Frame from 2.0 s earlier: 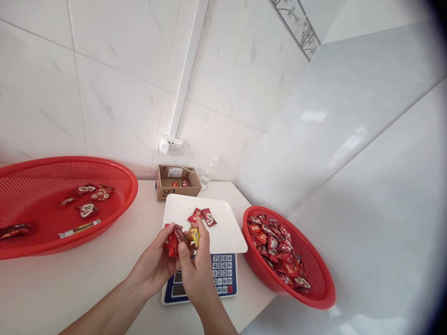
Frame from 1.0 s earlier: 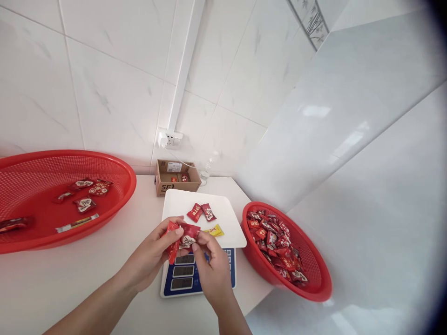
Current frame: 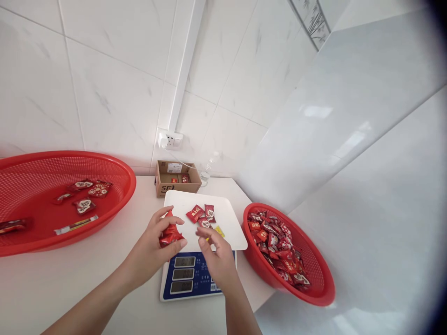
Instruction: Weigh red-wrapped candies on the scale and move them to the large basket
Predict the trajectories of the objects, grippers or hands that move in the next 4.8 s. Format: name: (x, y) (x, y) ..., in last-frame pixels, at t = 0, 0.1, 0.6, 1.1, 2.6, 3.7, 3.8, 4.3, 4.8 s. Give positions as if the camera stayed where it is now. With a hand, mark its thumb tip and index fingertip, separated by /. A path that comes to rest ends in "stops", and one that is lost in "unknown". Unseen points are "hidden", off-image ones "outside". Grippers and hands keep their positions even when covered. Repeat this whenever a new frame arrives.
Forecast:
yellow candy: (218, 232) (218, 232) (218, 232) (218, 232) (211, 238) (212, 237) stops
dark red candy with white emblem: (204, 223) (204, 223) (204, 223) (204, 223) (204, 223) (204, 223) (204, 223) (209, 219) (256, 235)
small red candy: (172, 238) (177, 245) (181, 250) (204, 241) (196, 222) stops
large red candy packet: (168, 229) (171, 230) (177, 232) (175, 233) (189, 230) stops
left hand: (186, 238)/(183, 225) (187, 246)/(187, 232) (182, 255)/(191, 236) (187, 243)/(185, 221) (175, 229)/(175, 212) (166, 225)/(168, 209) stops
right hand: (200, 238)/(196, 228) (190, 249)/(188, 236) (193, 246)/(191, 248) (214, 234)/(213, 238) (220, 229)/(221, 218) (218, 238)/(216, 229) (213, 232)/(210, 224) (214, 223)/(210, 217) (262, 234)/(264, 230)

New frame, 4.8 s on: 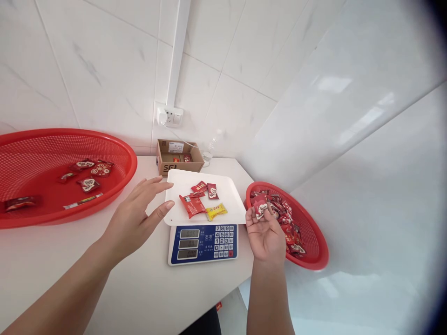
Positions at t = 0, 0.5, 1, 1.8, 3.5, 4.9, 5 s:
dark red candy with white emblem: (260, 208) (260, 238) (247, 228) (232, 216) (284, 228) stops
large red candy packet: (192, 205) (192, 205) (192, 205) (192, 205) (202, 206) hidden hidden
left hand: (170, 201)/(170, 186) (171, 202)/(170, 188) (173, 204)/(173, 190) (169, 201)/(171, 189) (206, 214)/(209, 197) unknown
right hand: (265, 208)/(267, 205) (254, 211)/(250, 213) (218, 208)/(213, 202) (223, 211)/(219, 208) (278, 222)/(272, 219) stops

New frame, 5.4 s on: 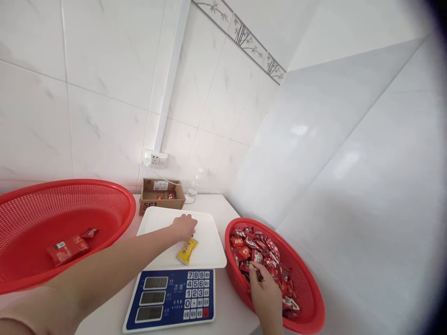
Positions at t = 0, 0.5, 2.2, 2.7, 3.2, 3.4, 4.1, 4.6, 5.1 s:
yellow candy: (187, 250) (188, 251) (82, 226) stops
dark red candy with white emblem: (258, 274) (259, 274) (178, 227) stops
red packet with white round logo: hidden hidden hidden hidden (234, 234) (166, 242) (130, 229) (131, 234) (152, 241)
bright red square candy: hidden hidden hidden hidden (243, 245) (183, 252) (186, 244) (185, 235) (185, 230)
right hand: (252, 265)/(249, 264) (252, 266)/(249, 264) (234, 244)/(238, 229) (265, 257)/(263, 255) (246, 232)/(244, 232) (187, 239)/(187, 241) (193, 230)/(199, 216) (190, 236)/(185, 231) (168, 238)/(167, 231)

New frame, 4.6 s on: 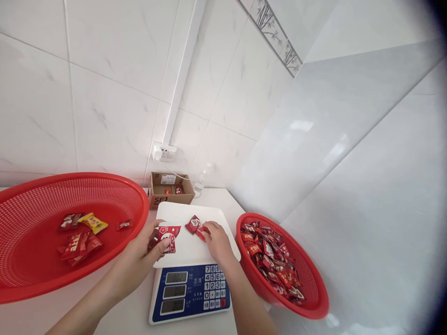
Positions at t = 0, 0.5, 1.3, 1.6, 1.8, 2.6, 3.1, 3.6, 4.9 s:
red packet with white round logo: (168, 238) (181, 242) (181, 232) (183, 235) stops
red and white candy packet: hidden hidden hidden hidden hidden (254, 247) (212, 259) (215, 244) (216, 240)
maroon candy packet: hidden hidden hidden hidden hidden hidden (174, 243) (169, 242) (195, 247)
left hand: (170, 235)/(169, 228) (171, 243)/(168, 220) (168, 243)/(168, 227) (167, 243)/(167, 227) (167, 243)/(167, 227) (179, 255)/(182, 242) (177, 243)/(182, 243) (172, 238)/(175, 239) (175, 253)/(179, 235)
right hand: (206, 233)/(200, 227) (189, 236)/(186, 229) (182, 233)/(183, 232) (246, 231)/(245, 223) (264, 241)/(263, 227) (261, 237)/(256, 232) (219, 248)/(217, 242) (212, 255)/(208, 246) (198, 255)/(193, 251)

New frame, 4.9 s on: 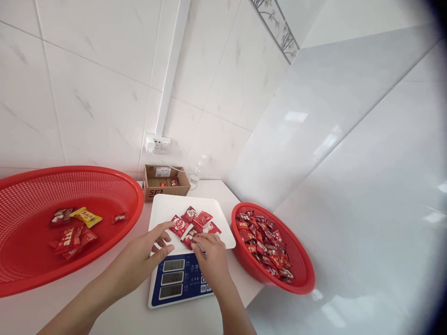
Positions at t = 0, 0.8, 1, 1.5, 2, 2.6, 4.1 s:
red and white candy packet: (212, 229) (212, 240) (211, 238) (207, 231) (205, 233) hidden (207, 231)
left hand: (171, 242)/(175, 225) (171, 243)/(175, 224) (172, 243)/(175, 224) (171, 243)/(176, 225) (170, 245)/(176, 227) (168, 246)/(176, 225) (154, 228)/(155, 214)
right hand: (195, 244)/(190, 240) (224, 234)/(224, 221) (219, 235)/(220, 225) (216, 234)/(211, 230) (198, 242)/(198, 228) (185, 235)/(186, 218) (253, 252)/(253, 255)

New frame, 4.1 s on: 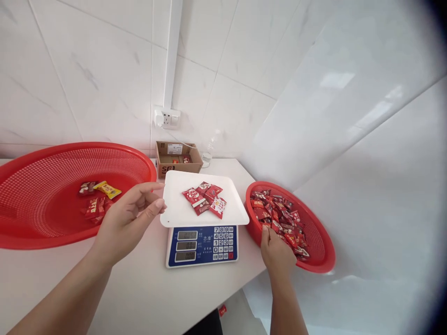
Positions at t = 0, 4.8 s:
left hand: (162, 201)/(163, 187) (191, 206)/(204, 197)

